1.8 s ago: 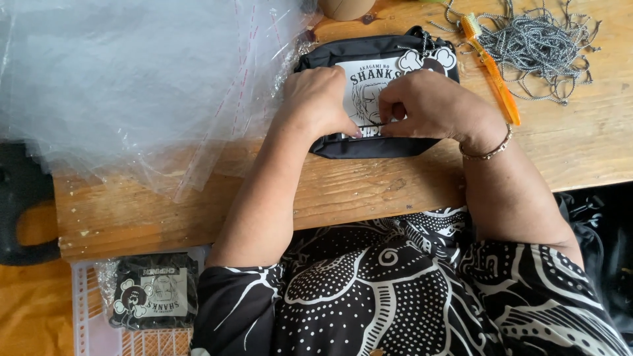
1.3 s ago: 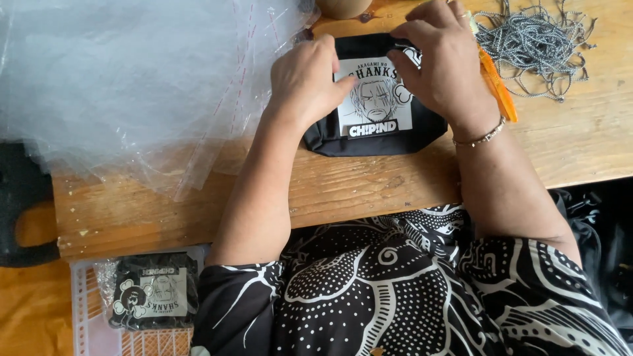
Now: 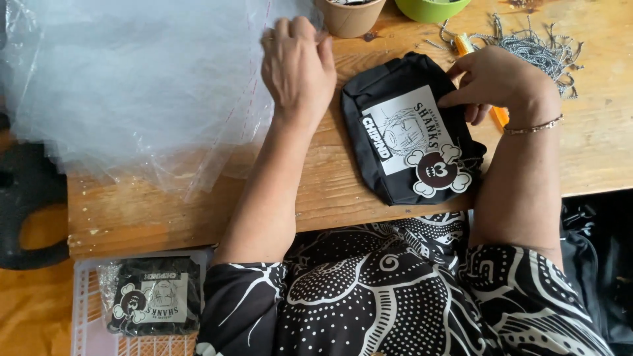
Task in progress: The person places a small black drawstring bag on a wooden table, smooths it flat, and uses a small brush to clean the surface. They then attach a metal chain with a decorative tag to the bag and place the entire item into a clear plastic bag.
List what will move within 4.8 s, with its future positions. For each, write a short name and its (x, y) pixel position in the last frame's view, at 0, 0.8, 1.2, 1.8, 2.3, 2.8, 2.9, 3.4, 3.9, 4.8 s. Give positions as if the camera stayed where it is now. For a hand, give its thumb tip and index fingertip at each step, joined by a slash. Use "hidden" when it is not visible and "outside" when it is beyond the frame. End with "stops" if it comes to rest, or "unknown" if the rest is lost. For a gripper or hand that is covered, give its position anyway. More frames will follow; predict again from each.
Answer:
black pouch with white print and skull tag: (410, 130) (408, 130) (408, 130) (408, 130) (396, 132) stops
clear plastic bag: hidden hidden (215, 106) (254, 100) (272, 111) (276, 109) (277, 107) (297, 100) (333, 103) (330, 105)
left hand: (327, 38)/(309, 38) (271, 63)/(262, 54) (278, 47)/(273, 46) (343, 45)/(329, 66) (366, 73)/(352, 74) (367, 82)/(355, 83) (362, 78)/(354, 79) (372, 53)/(369, 44) (396, 66)/(367, 45) (387, 73)/(379, 80)
right hand: (446, 106)/(446, 85) (434, 90)/(448, 66) (434, 89)/(448, 57) (438, 51)/(448, 41) (373, 90)/(373, 32) (374, 86)/(364, 59) (375, 84)/(370, 54) (368, 88)/(373, 88) (416, 43)/(414, 64) (406, 51)/(415, 73)

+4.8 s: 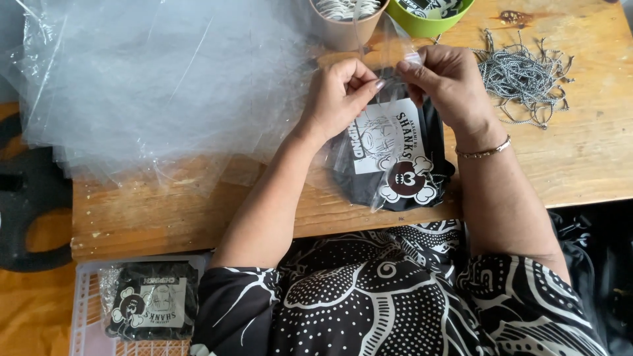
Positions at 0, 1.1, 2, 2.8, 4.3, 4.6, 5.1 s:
black pouch with white print and skull tag: (390, 139) (390, 139) (395, 136) (422, 132) (447, 127) (447, 123) (429, 105)
clear plastic bag: (326, 114) (321, 111) (299, 105) (305, 115) (319, 113) (318, 115) (313, 107)
left hand: (381, 84)/(373, 91) (366, 66)/(364, 78) (350, 53)/(348, 66) (360, 63)/(359, 75) (374, 103)/(384, 68) (375, 99)/(390, 79) (379, 97)/(361, 83)
right hand: (398, 64)/(407, 84) (393, 74)/(396, 77) (396, 141)/(437, 113) (454, 118)/(455, 114) (478, 109)/(482, 105) (480, 106)/(482, 98) (462, 90)/(470, 85)

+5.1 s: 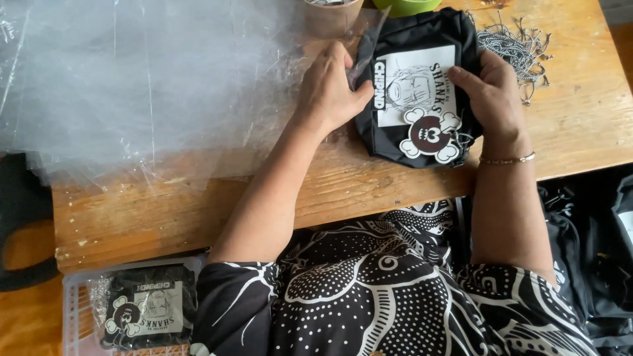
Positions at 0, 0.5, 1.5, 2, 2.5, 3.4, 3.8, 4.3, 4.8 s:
black pouch with white print and skull tag: (417, 88) (446, 84) (436, 86) (432, 83) (428, 97) (440, 94) (442, 95) (465, 84) (467, 85)
clear plastic bag: (302, 97) (304, 97) (302, 101) (289, 97) (291, 101) (296, 107) (299, 111) (310, 121) (310, 122)
left hand: (367, 83)/(348, 69) (346, 84)/(346, 80) (352, 85)/(365, 66) (339, 56)/(334, 66) (325, 60)/(322, 56) (335, 45)/(342, 56) (352, 63)/(350, 53) (389, 126)/(360, 91) (380, 104)/(356, 97)
right hand: (448, 71)/(456, 66) (480, 66)/(481, 60) (468, 62)/(469, 54) (463, 58)/(467, 53) (454, 72)/(449, 61) (468, 69)/(467, 64) (471, 70)/(468, 63) (498, 62)/(495, 56) (499, 62)/(497, 56)

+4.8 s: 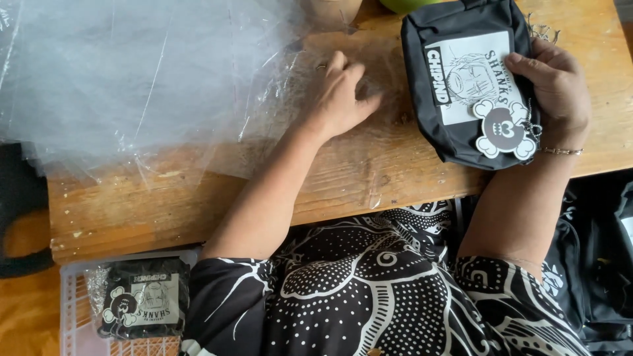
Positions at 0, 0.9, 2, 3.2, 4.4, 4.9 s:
black pouch with white print and skull tag: (471, 82) (467, 87) (453, 97) (408, 95) (356, 100) (326, 99)
clear plastic bag: (309, 117) (304, 115) (305, 107) (314, 109) (316, 107) (303, 104)
left hand: (381, 99)/(357, 92) (361, 77)/(361, 78) (340, 56)/(340, 63) (375, 82)/(363, 69) (381, 73)/(352, 39) (394, 83)/(358, 42)
right hand: (506, 58)/(505, 52) (503, 63)/(503, 58) (487, 69)/(486, 64) (437, 73)/(436, 63) (405, 113)/(399, 100) (379, 119)/(371, 103)

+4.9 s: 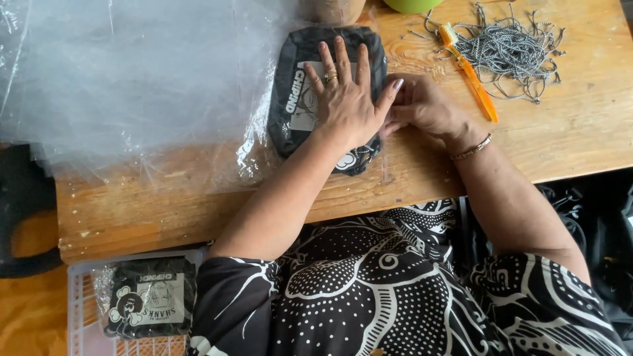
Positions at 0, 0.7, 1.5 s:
black pouch with white print and skull tag: (329, 99) (303, 95) (303, 95)
left hand: (397, 82)/(361, 42) (393, 76)/(355, 46) (373, 121)/(362, 49)
right hand: (382, 118)/(375, 103) (367, 99)/(367, 99) (370, 105)/(356, 89)

